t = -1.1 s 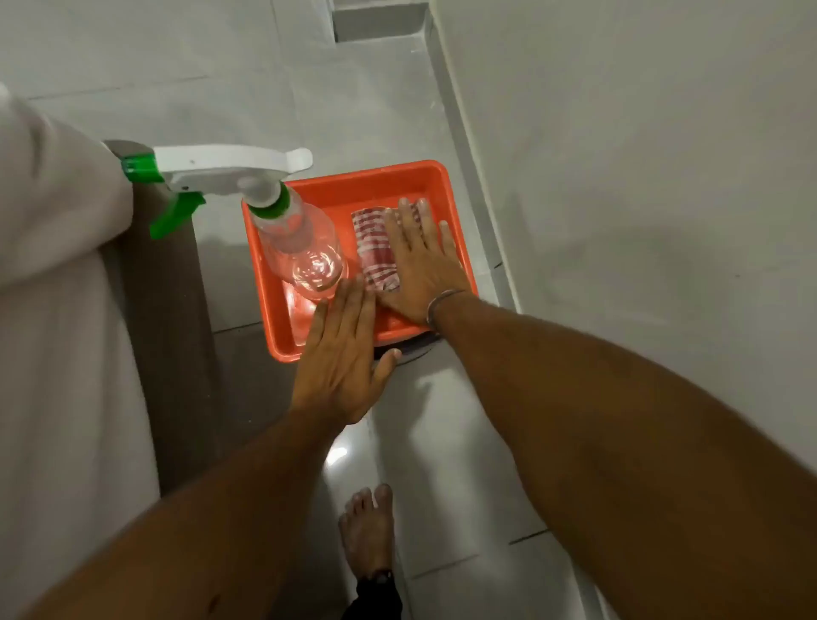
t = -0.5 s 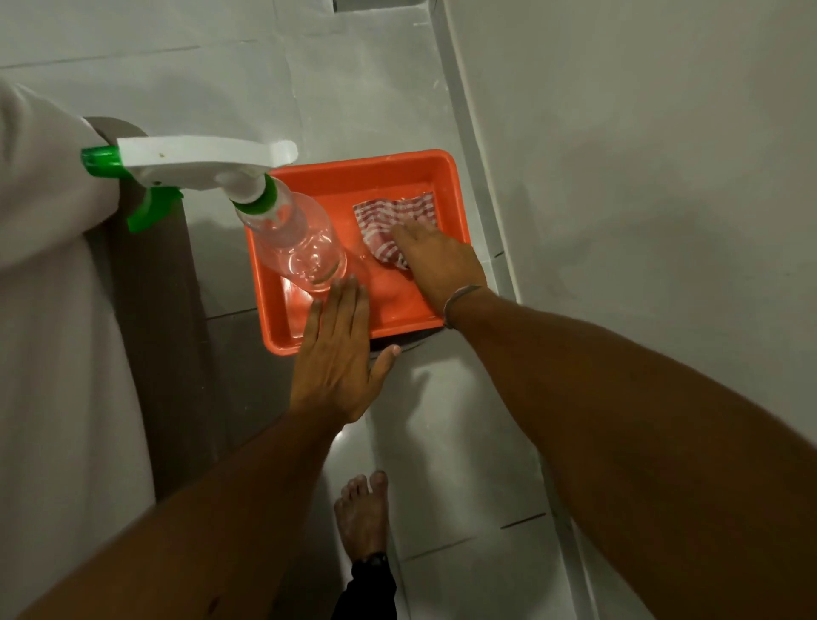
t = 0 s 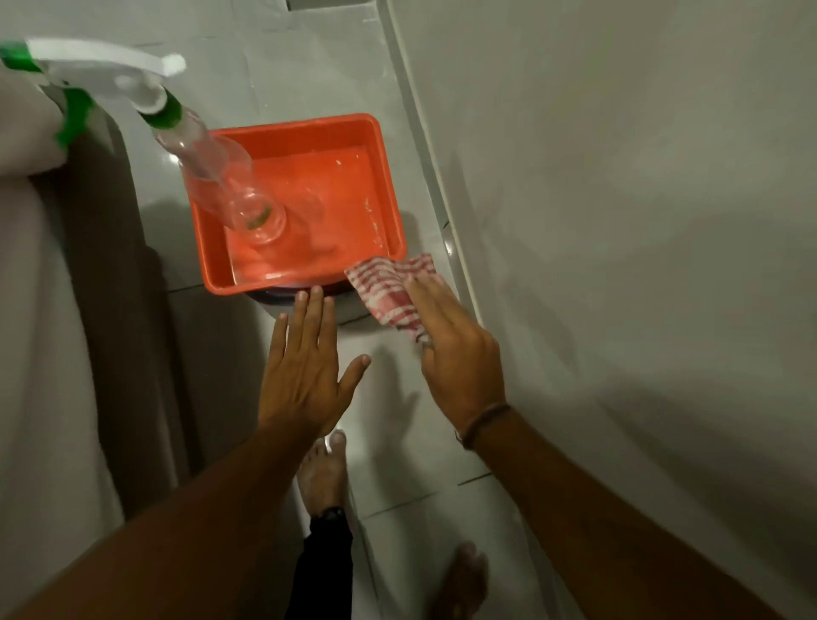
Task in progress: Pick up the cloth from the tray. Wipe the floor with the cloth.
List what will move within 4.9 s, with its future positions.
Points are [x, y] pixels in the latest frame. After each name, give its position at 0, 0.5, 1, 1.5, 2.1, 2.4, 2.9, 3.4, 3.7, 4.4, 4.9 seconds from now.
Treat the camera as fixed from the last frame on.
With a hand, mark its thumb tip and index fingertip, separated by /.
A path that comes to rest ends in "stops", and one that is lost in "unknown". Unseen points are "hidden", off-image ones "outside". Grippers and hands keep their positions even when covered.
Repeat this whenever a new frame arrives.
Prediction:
red and white checkered cloth: [393, 291] [438, 381] [440, 378] [446, 342] [468, 413] [487, 482] [471, 426] [459, 378] [486, 478] [462, 390] [481, 475]
left hand: [366, 358]/[323, 304] [419, 441]/[389, 398] [403, 415]/[382, 381] [398, 415]/[381, 383] [398, 416]/[380, 383] [399, 417]/[381, 383] [398, 417]/[380, 384] [397, 416]/[381, 383] [397, 416]/[381, 383] [399, 417]/[383, 385] [398, 441]/[379, 412]
right hand: [416, 341]/[421, 294] [452, 403]/[448, 374] [412, 400]/[431, 365] [430, 350]/[446, 321] [459, 419]/[470, 395] [479, 490]/[493, 468] [461, 434]/[473, 409] [451, 398]/[465, 372] [475, 487]/[487, 463] [454, 407]/[466, 380] [481, 517]/[479, 463]

